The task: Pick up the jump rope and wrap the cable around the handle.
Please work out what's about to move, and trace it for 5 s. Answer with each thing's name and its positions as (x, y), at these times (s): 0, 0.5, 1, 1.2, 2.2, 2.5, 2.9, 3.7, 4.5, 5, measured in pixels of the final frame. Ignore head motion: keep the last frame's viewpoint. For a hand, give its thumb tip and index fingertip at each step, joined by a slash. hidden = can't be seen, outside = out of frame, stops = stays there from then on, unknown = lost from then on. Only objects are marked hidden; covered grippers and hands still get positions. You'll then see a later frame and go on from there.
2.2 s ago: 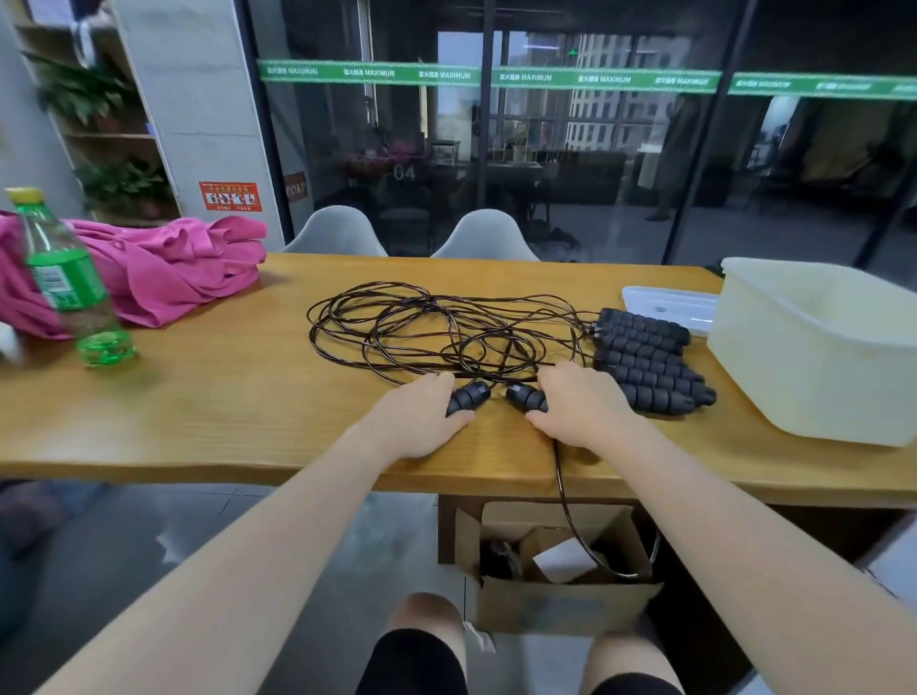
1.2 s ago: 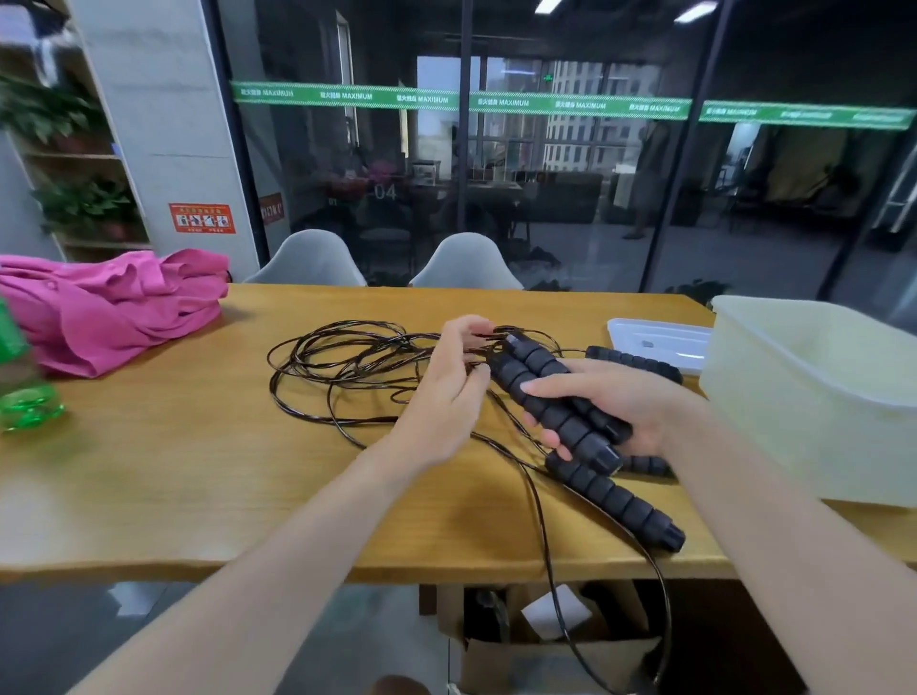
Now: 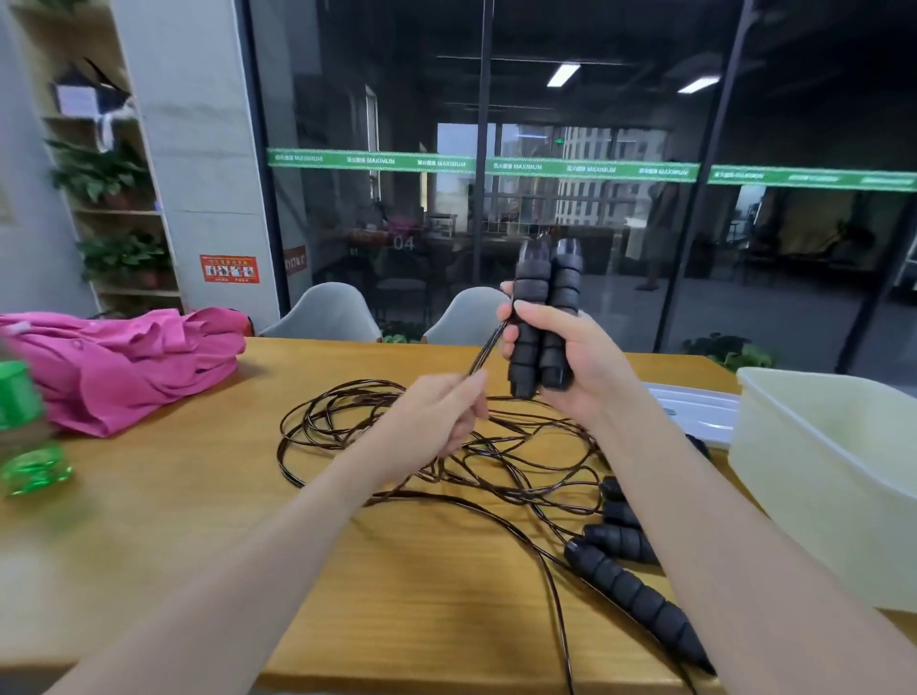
black jump rope with foam handles: (545, 315) (501, 358) (454, 337) (477, 310) (535, 209) (462, 313) (506, 259) (437, 421) (425, 455) (459, 402)
left hand: (484, 376)/(484, 422) (431, 297)/(427, 345) (419, 364)/(402, 421) (387, 407)/(363, 454) (341, 308)/(315, 357) (357, 279)/(374, 311) (336, 383)/(296, 415) (256, 429)/(222, 459) (368, 338)/(385, 315) (381, 310)/(398, 352)
right hand: (511, 312)/(500, 294) (470, 361)/(454, 333) (428, 344)/(406, 305) (442, 314)/(428, 279) (495, 208)/(485, 189) (429, 315)/(414, 280) (477, 244)/(473, 229) (411, 434)/(405, 425) (398, 479)/(387, 458) (442, 433)/(415, 422)

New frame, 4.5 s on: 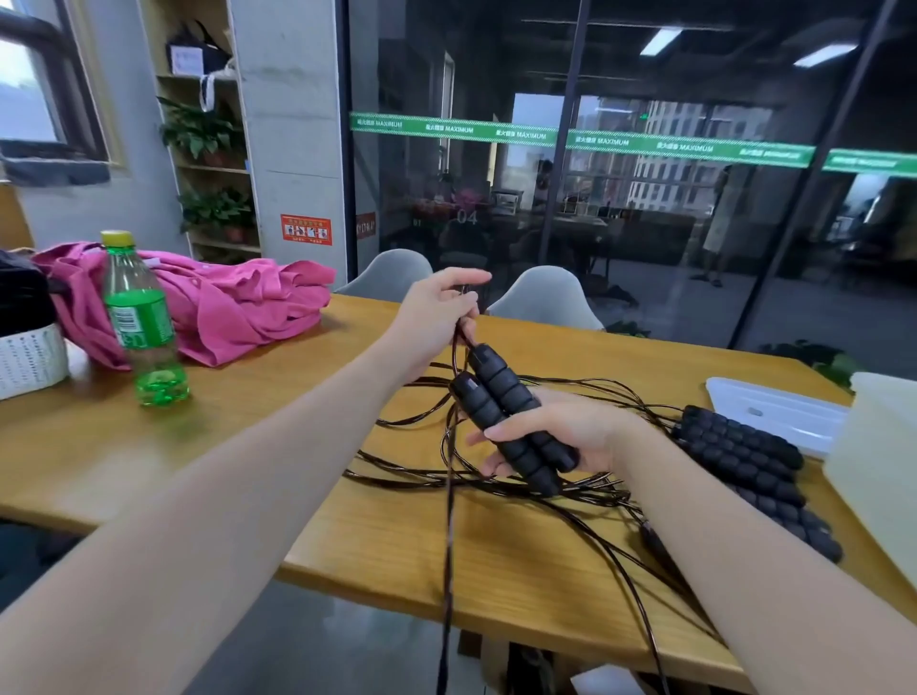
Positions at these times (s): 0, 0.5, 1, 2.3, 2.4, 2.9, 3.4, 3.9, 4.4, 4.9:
black jump rope with foam handles: (512, 417) (556, 368) (568, 373) (603, 311) (579, 328) (553, 386) (582, 327) (560, 388) (588, 337) (588, 344)
left hand: (464, 298)/(482, 276) (488, 269)/(496, 314) (520, 243)/(496, 302) (499, 347)/(482, 381) (522, 329)/(494, 357) (560, 331)/(529, 373) (552, 361)/(563, 403) (582, 344)/(542, 368) (568, 336)/(558, 357) (567, 364)/(555, 395)
right hand: (488, 434)/(473, 415) (540, 395)/(509, 382) (557, 413)/(504, 386) (590, 357)/(596, 361) (576, 366)/(573, 362) (558, 424)/(566, 423) (580, 363)/(583, 367) (579, 399)/(557, 381) (575, 380)/(587, 384) (596, 378)/(590, 346)

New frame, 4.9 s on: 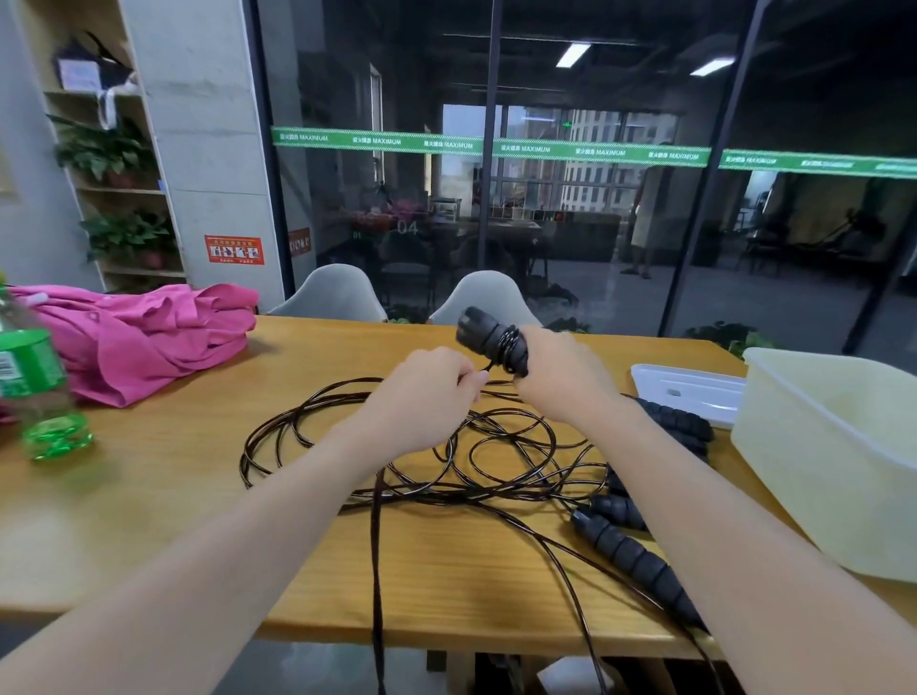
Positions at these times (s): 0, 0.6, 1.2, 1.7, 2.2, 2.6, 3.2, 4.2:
black jump rope with foam handles: (504, 345) (489, 392) (526, 325) (506, 401) (517, 354) (541, 322) (493, 415) (532, 322)
left hand: (484, 367)/(476, 398) (500, 337)/(471, 378) (485, 348)/(487, 385) (500, 405)/(456, 414) (481, 351)/(472, 374) (488, 366)/(482, 400) (502, 420)/(450, 401) (501, 377)/(484, 424)
right hand: (517, 377)/(510, 347) (492, 425)/(491, 416) (524, 354)/(521, 348) (530, 409)/(516, 405) (513, 402)/(523, 402) (539, 359)/(540, 343) (497, 438)/(482, 413) (523, 361)/(534, 340)

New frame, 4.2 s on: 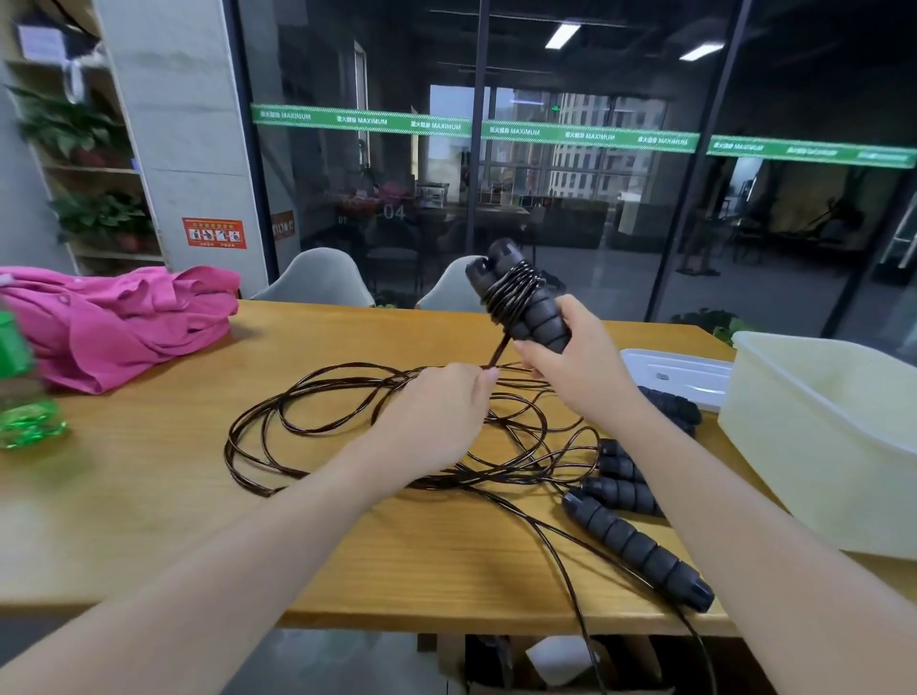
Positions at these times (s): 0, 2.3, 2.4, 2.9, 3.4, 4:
black jump rope with foam handles: (526, 304) (469, 349) (477, 332) (484, 320) (481, 359) (487, 373)
left hand: (495, 360)/(477, 408) (460, 356)/(453, 371) (473, 352)/(459, 372) (466, 351)/(485, 388) (433, 361)/(435, 392) (439, 340)/(444, 362)
right hand: (517, 344)/(527, 322) (491, 395)/(500, 376) (498, 375)/(503, 356) (487, 345)/(486, 338) (501, 385)/(495, 381) (501, 392)/(477, 372)

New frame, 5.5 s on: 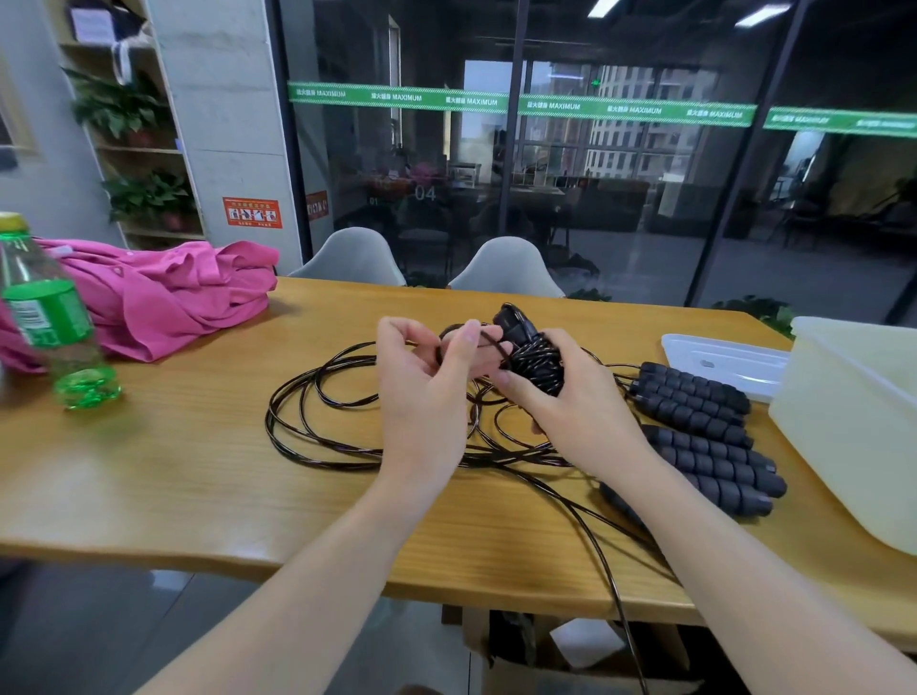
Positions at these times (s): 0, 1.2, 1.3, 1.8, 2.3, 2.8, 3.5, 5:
black jump rope with foam handles: (532, 360) (505, 364) (511, 352) (509, 360) (512, 362) (514, 361) (522, 366) (518, 372)
left hand: (467, 325)/(441, 330) (430, 322)/(465, 343) (436, 330)/(470, 335) (446, 332)/(467, 364) (445, 331)/(455, 345) (466, 333)/(475, 348) (479, 329)/(489, 349) (488, 355)/(498, 366)
right hand: (498, 371)/(516, 349) (465, 373)/(500, 342) (474, 361)/(507, 338) (474, 376)/(504, 344) (478, 378)/(509, 345) (482, 375)/(507, 345) (491, 382)/(518, 344) (492, 396)/(522, 343)

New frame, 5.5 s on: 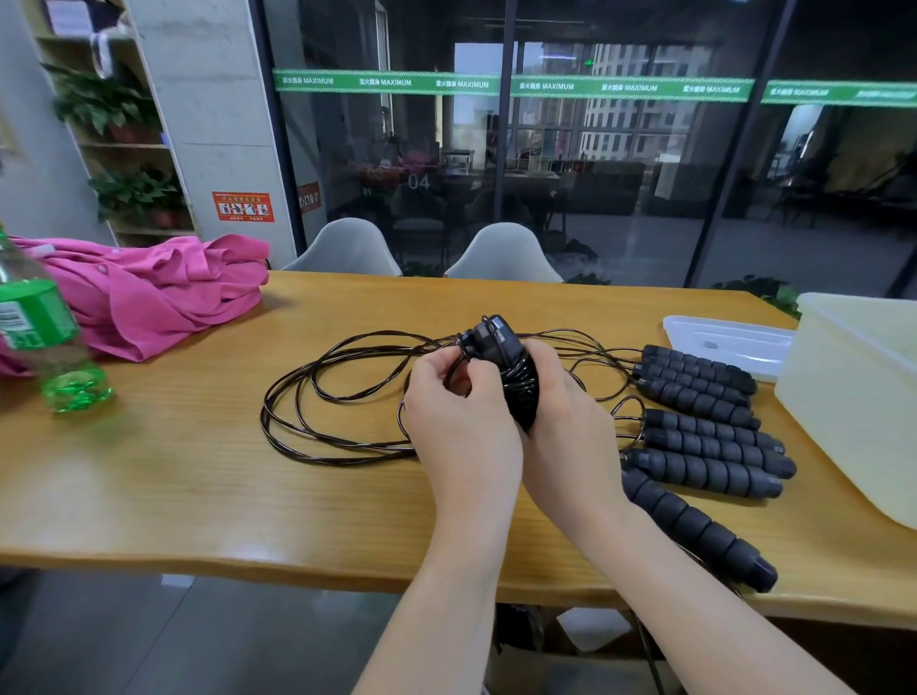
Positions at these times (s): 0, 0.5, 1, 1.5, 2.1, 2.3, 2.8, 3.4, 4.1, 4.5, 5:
black jump rope with foam handles: (512, 373) (518, 359) (514, 366) (523, 371) (539, 387) (536, 393) (533, 396) (542, 385) (557, 393) (555, 401) (552, 426)
left hand: (473, 364)/(472, 345) (472, 345)/(469, 322) (474, 328)/(466, 295) (488, 349)/(475, 336) (483, 341)/(482, 348) (495, 346)/(478, 344) (482, 347)/(468, 357) (489, 337)/(482, 362) (507, 381)/(513, 351) (509, 388)/(510, 359) (482, 427)/(481, 422)
right hand: (490, 395)/(514, 346) (483, 373)/(519, 335) (478, 385)/(501, 345) (486, 380)/(506, 357) (501, 375)/(518, 371) (501, 384)/(518, 374) (500, 391)/(513, 375) (505, 400)/(523, 359) (523, 399)/(535, 372) (523, 404)/(534, 379) (515, 433)/(526, 402)

